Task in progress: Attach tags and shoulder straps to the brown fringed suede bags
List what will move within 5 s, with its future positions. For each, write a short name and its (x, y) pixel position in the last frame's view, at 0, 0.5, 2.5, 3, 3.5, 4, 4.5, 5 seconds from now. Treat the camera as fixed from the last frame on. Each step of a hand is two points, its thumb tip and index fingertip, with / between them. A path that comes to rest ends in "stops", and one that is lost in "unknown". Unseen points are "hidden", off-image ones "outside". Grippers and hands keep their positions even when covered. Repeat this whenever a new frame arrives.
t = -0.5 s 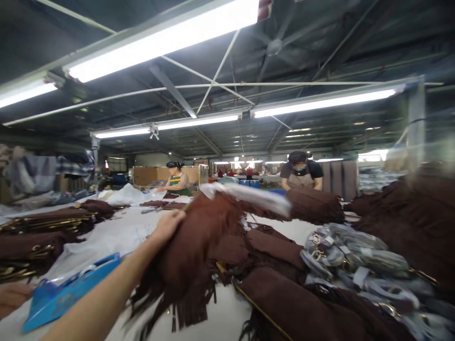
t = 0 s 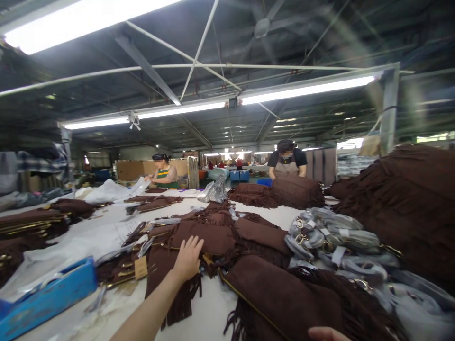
brown fringed suede bag: (201, 239) (201, 237) (216, 246) stops
left hand: (195, 259)/(203, 241) (202, 252)/(206, 252) unknown

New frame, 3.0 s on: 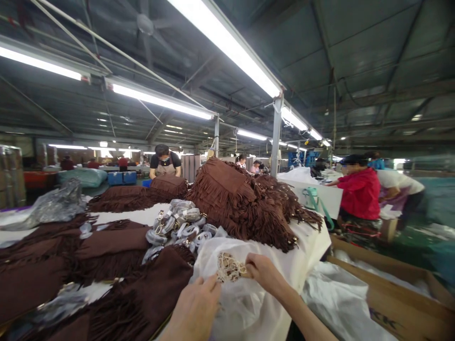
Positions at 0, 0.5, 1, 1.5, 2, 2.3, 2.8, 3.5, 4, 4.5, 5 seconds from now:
brown fringed suede bag: (60, 332) (60, 332) (60, 332) (60, 332) (60, 332) outside outside outside outside outside outside
brown paper tag with string: (242, 269) (253, 266) (250, 230) (220, 245) outside outside outside outside outside outside hidden
left hand: (214, 305)/(222, 297) (214, 307)/(223, 301) (232, 293)/(233, 257) (222, 331)/(223, 333) outside outside outside outside outside outside outside/(89, 340)
right hand: (249, 267)/(245, 272) (262, 268)/(259, 273) (253, 233)/(259, 239) (224, 252)/(230, 259) outside outside outside outside outside outside outside

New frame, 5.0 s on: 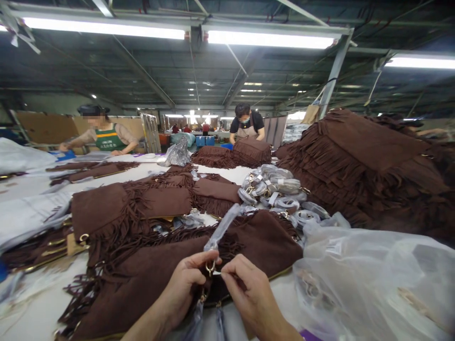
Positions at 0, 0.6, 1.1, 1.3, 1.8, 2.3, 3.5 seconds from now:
brown fringed suede bag: (146, 289) (134, 294) (134, 293) (132, 294) (133, 300) (141, 298) (135, 301)
left hand: (205, 285)/(220, 256) (204, 289)/(219, 258) (213, 287)/(221, 261) (199, 270)/(203, 242) (216, 276)/(213, 266) (220, 273)/(216, 289) (220, 286)/(230, 273)
right hand: (226, 274)/(224, 286) (219, 275)/(218, 287) (218, 280)/(215, 282) (220, 273)/(216, 279) (217, 270)/(219, 281) (221, 268)/(224, 280) (219, 281)/(220, 290)

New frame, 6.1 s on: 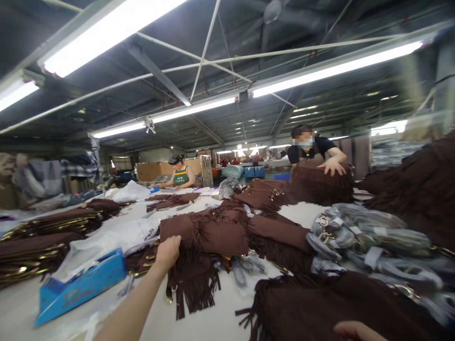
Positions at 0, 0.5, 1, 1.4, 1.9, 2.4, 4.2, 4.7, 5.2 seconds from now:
brown fringed suede bag: (341, 308) (322, 324) (329, 315) (274, 303) (253, 314) (247, 310) (237, 308) stops
left hand: (174, 242)/(178, 241) (270, 317)/(271, 296) (291, 319)/(290, 334) (233, 286)/(232, 300) (212, 304)/(215, 311) (232, 317)/(242, 324) (148, 301)/(155, 308) (107, 318)/(114, 316) (110, 316)/(116, 316)

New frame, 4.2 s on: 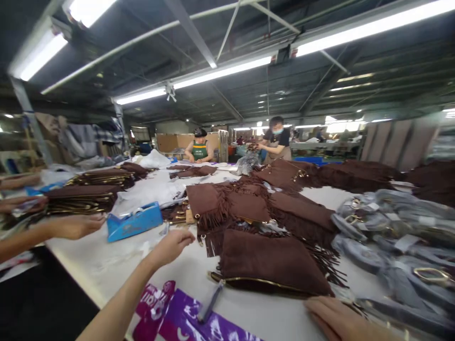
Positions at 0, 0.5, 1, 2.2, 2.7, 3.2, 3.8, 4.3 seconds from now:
thin plastic tag fastener: hidden hidden (164, 233) hidden hidden (342, 305) hidden hidden
left hand: (191, 240)/(195, 246) (157, 247)/(161, 247) (160, 246)/(164, 247) (155, 247)/(163, 244) unknown

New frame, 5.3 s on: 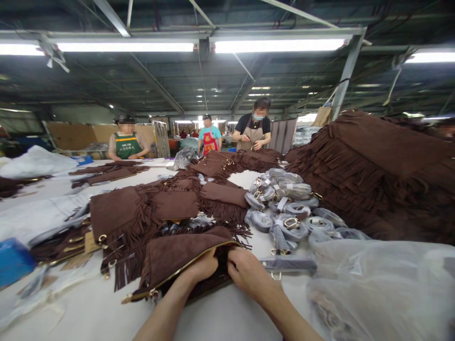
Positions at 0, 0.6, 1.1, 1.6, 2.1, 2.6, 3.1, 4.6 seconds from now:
brown fringed suede bag: (186, 260) (182, 260) (192, 245) (195, 254) (199, 263) (197, 267) (187, 270) (186, 276)
coiled strap in plastic wrap: (260, 221) (260, 221) (260, 221) (273, 220) (191, 237) (183, 237) (198, 241) (198, 241)
left hand: (215, 257)/(225, 243) (217, 249)/(224, 244) (247, 239)/(248, 250) (274, 230)/(275, 228) (194, 242)/(197, 235) (202, 246)/(204, 250) (208, 243)/(212, 249) (227, 250)/(231, 259)
right hand: (232, 263)/(226, 267) (231, 256)/(222, 252) (215, 259)/(213, 257) unknown

